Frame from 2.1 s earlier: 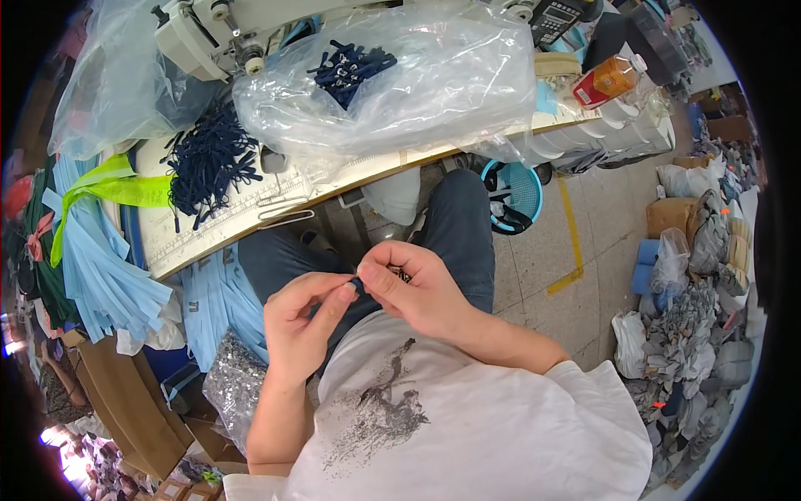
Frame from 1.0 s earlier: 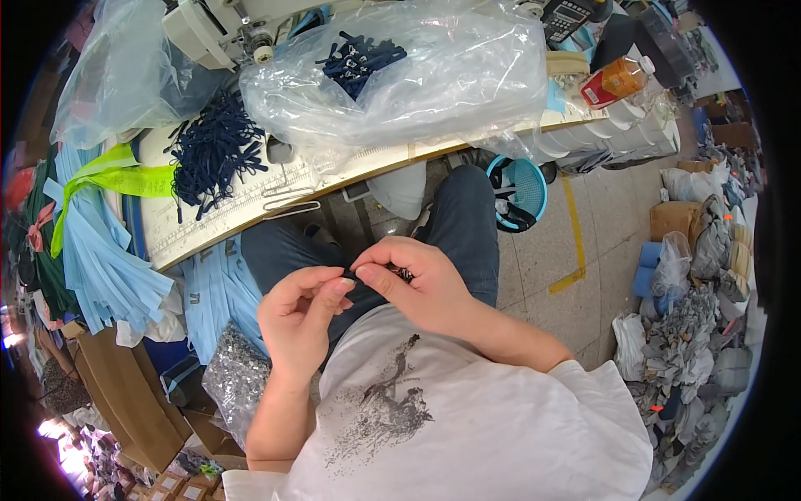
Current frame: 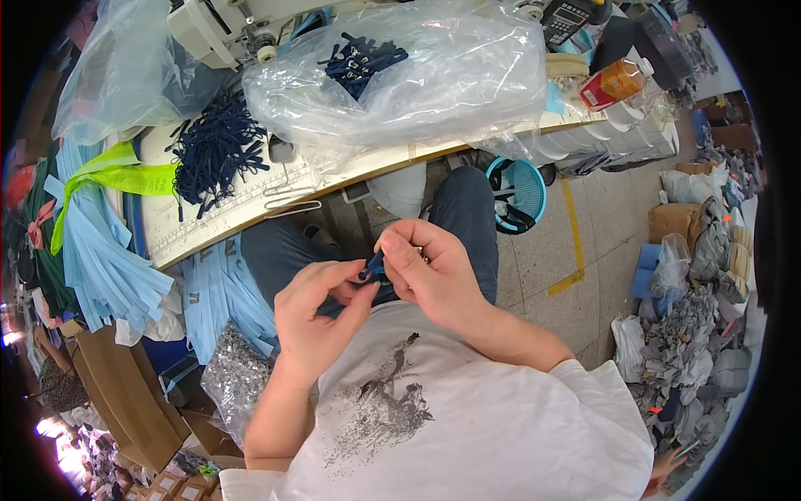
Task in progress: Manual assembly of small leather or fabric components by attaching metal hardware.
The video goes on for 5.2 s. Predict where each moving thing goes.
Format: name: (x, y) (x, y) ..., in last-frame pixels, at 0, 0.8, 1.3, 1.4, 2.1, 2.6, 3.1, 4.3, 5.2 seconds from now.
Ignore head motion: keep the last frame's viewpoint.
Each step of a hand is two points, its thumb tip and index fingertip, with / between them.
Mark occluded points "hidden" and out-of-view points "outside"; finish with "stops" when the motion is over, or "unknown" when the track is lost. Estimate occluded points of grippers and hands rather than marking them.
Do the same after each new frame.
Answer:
bunch of small metal zipper sliders: (422, 254) (415, 276) (411, 289) (412, 289) (406, 301) (407, 284) (414, 298) (411, 269) (409, 271)
navy fabric pull loop with metal slider: (373, 267) (364, 281) hidden hidden hidden hidden hidden hidden hidden
navy fabric pull loop: hidden hidden hidden hidden (206, 204) (204, 205) (178, 215) (363, 295) (357, 280)
left hand: (365, 291)/(359, 267) (354, 304)/(347, 289) (258, 56)/(257, 43) (192, 107)/(195, 98) (204, 211)/(199, 210) (198, 216)/(194, 211) (186, 239)/(185, 221) (353, 297)/(351, 295) (361, 288)/(354, 273)
right hand: (390, 240)/(378, 250) (389, 241)/(376, 258) (395, 254)/(378, 267) (394, 255)/(379, 267) (375, 269)/(365, 281) (376, 277)/(365, 277) (383, 267)/(370, 274) (386, 267)/(376, 280) (371, 264)/(364, 278)

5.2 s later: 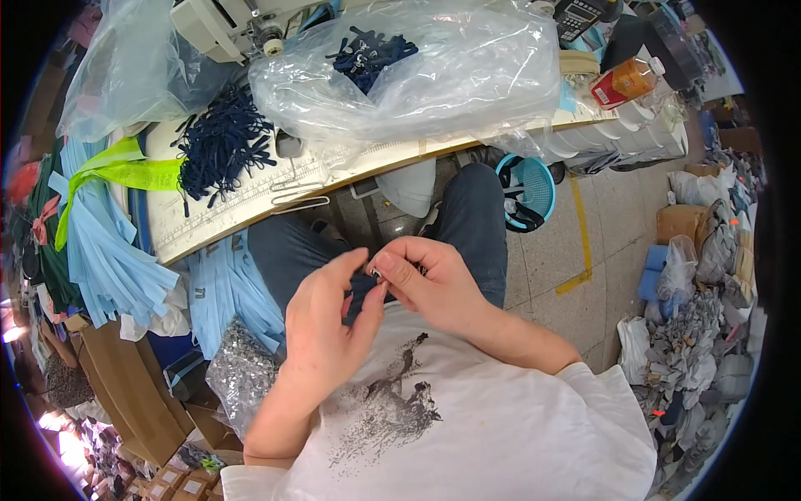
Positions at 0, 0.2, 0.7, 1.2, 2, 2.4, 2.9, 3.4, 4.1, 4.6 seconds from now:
bunch of small metal zipper sliders: (419, 269) (420, 266) (424, 262) (418, 269) (412, 271) (413, 273) (413, 289) (412, 277) (427, 261) (421, 273)
small metal zipper slider: (374, 271) (377, 276) (368, 280) (358, 283) hidden hidden hidden hidden (356, 296) hidden
left hand: (369, 286)/(363, 271) (371, 290)/(368, 273) (361, 300)/(364, 281) (372, 293)/(365, 272) (367, 295)/(358, 279) (365, 291)/(351, 277) (368, 289)/(359, 277) (366, 287)/(359, 274) (362, 306)/(357, 285) (329, 203)/(324, 166)
right hand: (380, 262)/(373, 275) (384, 256)/(381, 271) (388, 252)/(384, 269) (382, 265)/(383, 270) (375, 284)/(377, 277) (375, 288)/(370, 274) (374, 290)/(373, 277) (376, 273)/(372, 264) (395, 253)/(379, 262) (405, 230)/(389, 248)

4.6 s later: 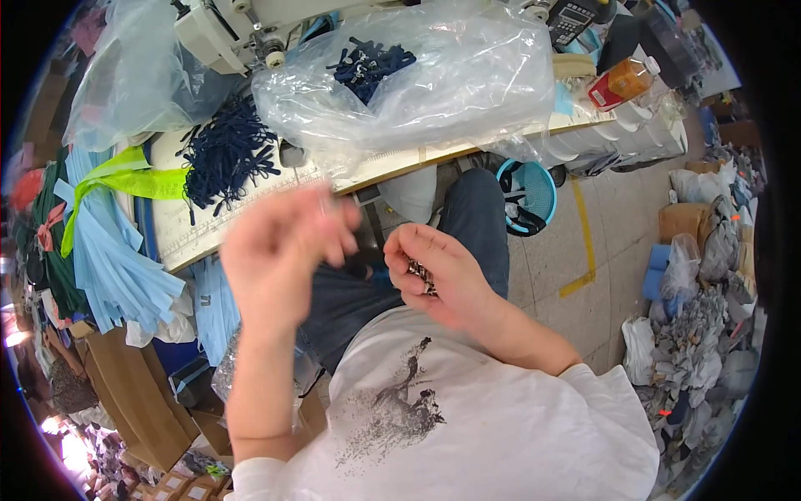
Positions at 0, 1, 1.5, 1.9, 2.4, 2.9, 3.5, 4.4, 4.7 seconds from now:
bunch of small metal zipper sliders: (422, 278) (410, 296) (422, 289) (423, 272) (426, 272) (425, 280) stops
navy fabric pull loop: hidden hidden (193, 193) (350, 280) (368, 280) (375, 280) (372, 274) stops
left hand: (331, 211)/(325, 176) (214, 207)/(208, 204) (193, 206)/(196, 197) (338, 289)/(346, 280) (360, 291)/(360, 285) (370, 290)/(365, 286) (367, 282)/(366, 283) (364, 283)/(365, 282) (367, 285)/(364, 275)
right hand: (406, 236)/(390, 254) (388, 262)/(373, 274) (394, 269)/(372, 271) (399, 266)/(378, 264) (400, 263)/(378, 265) (397, 264)/(375, 271) (385, 275)/(373, 264) stops

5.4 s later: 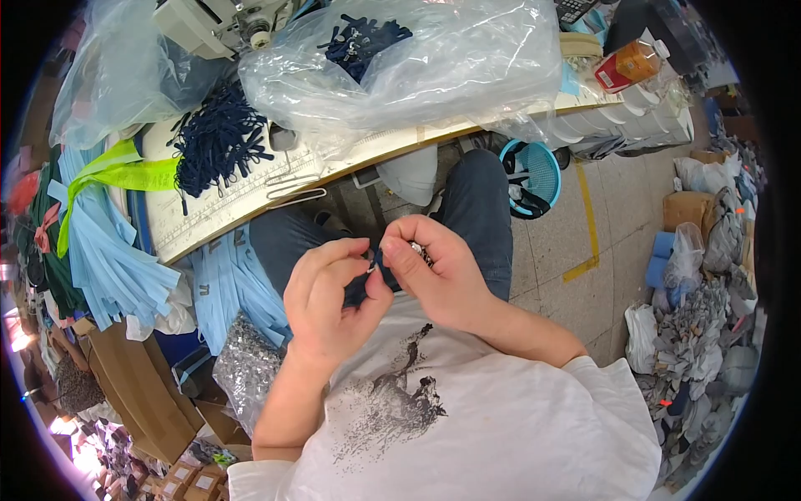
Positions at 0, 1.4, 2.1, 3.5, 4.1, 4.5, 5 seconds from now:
bunch of small metal zipper sliders: (422, 253) (412, 259) (427, 252) (418, 274) (423, 277) (421, 280) (422, 269)
left hand: (371, 268)/(365, 258) (368, 279)/(364, 258) (363, 282)/(354, 261) (226, 194)/(217, 190) (212, 197)/(206, 199) (149, 193)/(152, 193) (310, 272)/(303, 246)
right hand: (388, 248)/(384, 251) (378, 267)/(382, 259) (402, 234)/(396, 237) (400, 231)/(381, 246) (398, 254)/(377, 251) (397, 248)/(374, 256) (393, 250)/(373, 252)

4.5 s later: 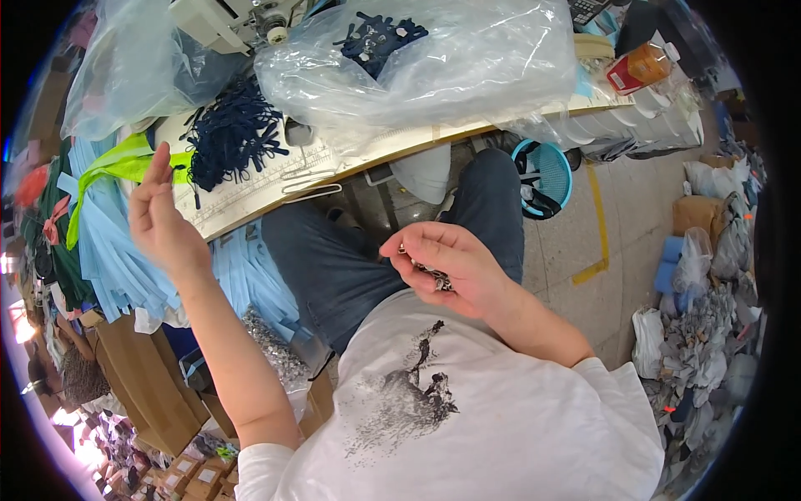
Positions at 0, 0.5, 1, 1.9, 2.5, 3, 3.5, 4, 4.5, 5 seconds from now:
bunch of small metal zipper sliders: (436, 277) (436, 265) (433, 255) (432, 258) (434, 251) (429, 254) (438, 243) (434, 254) stops
navy fabric pull loop: hidden (317, 259) (381, 266) (378, 260) (381, 259) (382, 259) (387, 266) (388, 259) stops
small metal zipper slider: (402, 249) (398, 253) (392, 262) (384, 258) (387, 256) (385, 260) hidden hidden hidden (369, 260)
left hand: (163, 184)/(166, 184) (326, 266)/(319, 240) (371, 287)/(367, 275) (376, 281)/(374, 276) (373, 272)/(371, 260) (381, 273)/(374, 255) (379, 286)/(373, 267) (381, 275)/(379, 255) (379, 272)/(374, 259) (375, 271)/(369, 250)
right hand: (412, 244)/(389, 252) (408, 246)/(389, 247) (405, 256)/(383, 253) (395, 264)/(381, 247) (399, 255)/(386, 244) (397, 254)/(390, 250) (406, 243)/(399, 244) (403, 255)/(399, 250) (396, 261)/(391, 250) (400, 260)/(397, 257)

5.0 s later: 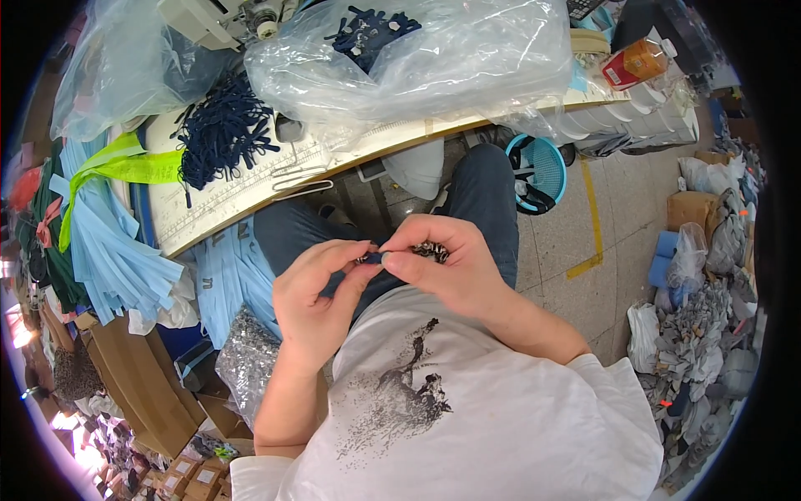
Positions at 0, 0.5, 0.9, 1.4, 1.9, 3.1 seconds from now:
bunch of small metal zipper sliders: (431, 252) (438, 238) (430, 275) (439, 234) hidden (440, 273)
navy fabric pull loop: (374, 257) (389, 244) (380, 256) (390, 243) (384, 254) (391, 247)
small metal zipper slider: (362, 258) (362, 267) (361, 275) (368, 262) (358, 276) (371, 272)
left hand: (367, 269)/(361, 248) (370, 261)/(368, 248) (372, 284)/(360, 266) (376, 274)/(365, 250) (372, 285)/(359, 264) (371, 275)/(364, 262)
right hand: (393, 258)/(389, 254) (410, 230)/(399, 232) (402, 231)/(389, 236) (412, 229)/(402, 231) (414, 232)/(403, 237) (418, 229)/(407, 230)

